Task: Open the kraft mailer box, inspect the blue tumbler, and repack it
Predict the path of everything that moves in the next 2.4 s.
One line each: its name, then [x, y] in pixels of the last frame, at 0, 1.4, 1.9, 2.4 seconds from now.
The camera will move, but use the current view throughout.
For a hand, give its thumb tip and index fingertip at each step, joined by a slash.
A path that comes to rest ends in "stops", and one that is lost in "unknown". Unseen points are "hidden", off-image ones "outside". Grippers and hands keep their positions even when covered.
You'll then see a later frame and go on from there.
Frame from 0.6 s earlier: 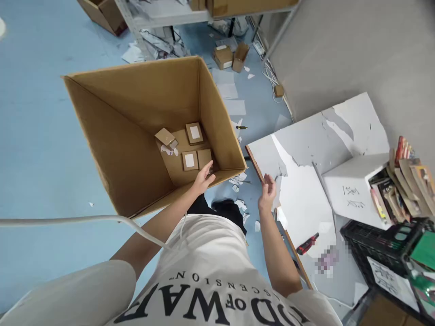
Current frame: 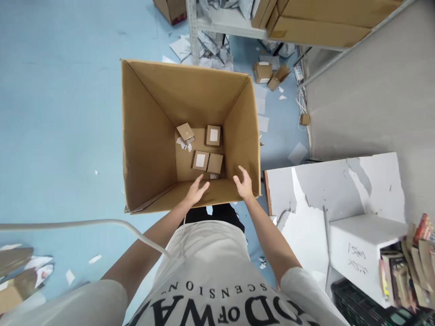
left hand: [207, 183]/[203, 174] [209, 173]/[203, 170] [213, 188]/[209, 184] [214, 192]/[210, 187]

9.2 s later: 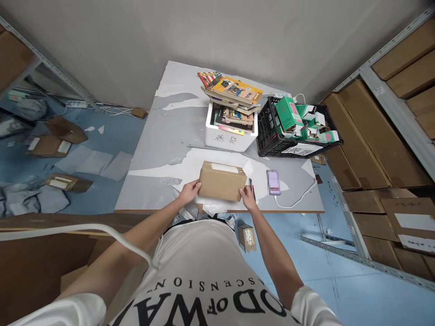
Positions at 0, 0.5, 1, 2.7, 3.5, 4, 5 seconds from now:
left hand: [202, 184]/[204, 181] [202, 182]/[202, 190] unknown
right hand: [240, 189]/[239, 187] [239, 184]/[238, 189] [236, 201]/[238, 193] [238, 200]/[240, 189] [237, 189]/[239, 195] [235, 207]/[237, 199] [240, 188]/[242, 193]

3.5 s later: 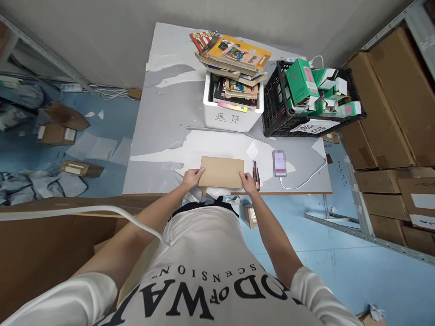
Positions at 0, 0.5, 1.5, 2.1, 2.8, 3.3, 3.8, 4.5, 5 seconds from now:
red and black utility knife: [256, 175] [256, 175] [256, 175] [258, 168] [220, 163] [254, 168] [275, 174] [253, 174] [254, 178]
left hand: [204, 169]/[202, 178] [204, 189]/[204, 181] [214, 176]/[213, 166] [216, 178]/[225, 174] stops
right hand: [240, 173]/[242, 178] [238, 190]/[240, 182] [242, 171]/[245, 176] [258, 174]/[260, 170] [229, 166]/[214, 160] [262, 171]/[245, 168] [281, 184]/[277, 171] [254, 181]/[255, 176] [274, 169]/[281, 166]

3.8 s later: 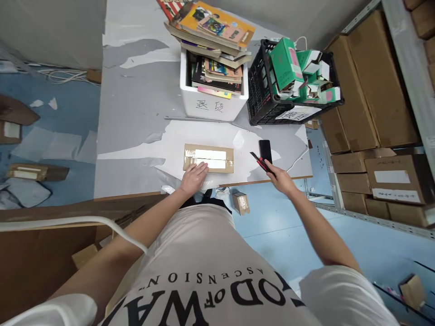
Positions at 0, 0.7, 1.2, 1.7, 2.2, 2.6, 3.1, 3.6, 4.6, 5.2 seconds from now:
red and black utility knife: [262, 164] [241, 165] [242, 168] [241, 165] [245, 166] [243, 167] [245, 178] [261, 178] [228, 132] [238, 178]
left hand: [205, 174]/[212, 169] [205, 176]/[211, 168] [204, 173]/[209, 168] [206, 171]/[208, 168] [210, 174]/[206, 151] [210, 172]/[204, 145] [212, 173]/[204, 145] [206, 160]/[197, 139] [205, 179]/[200, 178] [204, 137]/[201, 129]
right hand: [268, 174]/[264, 161] [242, 172]/[243, 166] [261, 158]/[268, 155] [241, 173]/[245, 167] [245, 175]/[247, 162] [243, 177]/[245, 162] [247, 185]/[243, 173] [261, 182]/[258, 180] [226, 132]/[227, 134] [239, 177]/[238, 175]

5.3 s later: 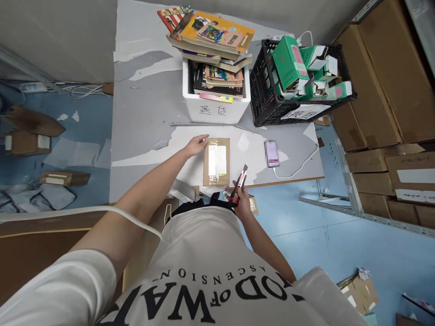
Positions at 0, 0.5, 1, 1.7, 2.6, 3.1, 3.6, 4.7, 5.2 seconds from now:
red and black utility knife: [239, 186] [244, 169] [237, 149] [249, 171] [244, 175] [244, 186] hidden [234, 181] [234, 181]
left hand: [210, 141]/[209, 136] [197, 147]/[195, 146] [188, 170]/[184, 166] [211, 177]/[209, 148] unknown
right hand: [239, 187]/[239, 183] [245, 169]/[244, 168] [238, 150]/[239, 148] [248, 175]/[250, 163] [247, 182]/[244, 170] [245, 191]/[245, 178] unknown

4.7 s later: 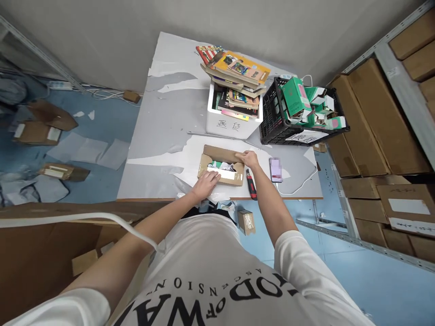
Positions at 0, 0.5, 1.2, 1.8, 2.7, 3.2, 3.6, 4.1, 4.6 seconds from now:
kraft mailer box: [222, 168] [221, 168] [221, 173] [223, 174] [222, 174] [222, 174] [222, 174] [222, 178] [224, 184]
green and white product box: [218, 165] [218, 165] [218, 165] [218, 165] [213, 166] [222, 171] [223, 170] [218, 172] [222, 175]
crumpled packing paper: [228, 168] [228, 168] [228, 168] [228, 168] [223, 169] [230, 174] [235, 177] hidden hidden
left hand: [215, 186]/[221, 177] [202, 183]/[210, 162] [195, 175]/[207, 165] [214, 181]/[211, 171] [210, 170]/[213, 166] [213, 168]/[215, 166] [212, 171]/[214, 169] [216, 173]/[214, 171] [217, 162]/[217, 162]
right hand: [235, 154]/[240, 158] [225, 180]/[221, 169] [219, 197]/[217, 188] [224, 182]/[237, 174] [217, 176]/[232, 166] unknown

